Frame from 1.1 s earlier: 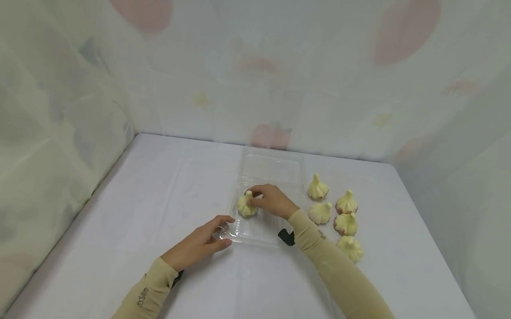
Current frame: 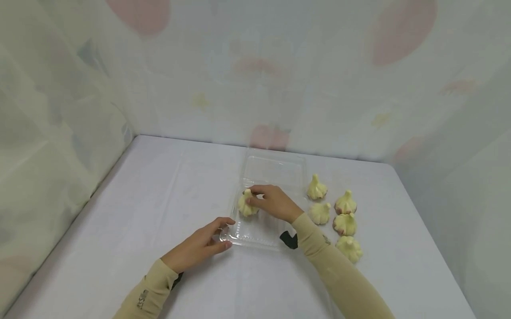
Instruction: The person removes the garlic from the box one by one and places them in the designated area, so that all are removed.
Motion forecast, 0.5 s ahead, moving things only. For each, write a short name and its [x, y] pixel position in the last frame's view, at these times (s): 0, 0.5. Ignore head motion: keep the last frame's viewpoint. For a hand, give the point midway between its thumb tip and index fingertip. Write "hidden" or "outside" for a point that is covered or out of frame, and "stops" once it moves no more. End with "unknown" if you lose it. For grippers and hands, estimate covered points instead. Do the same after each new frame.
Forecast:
white garlic bulb: [248, 205] [257, 197]
right hand: [240, 198] [252, 190]

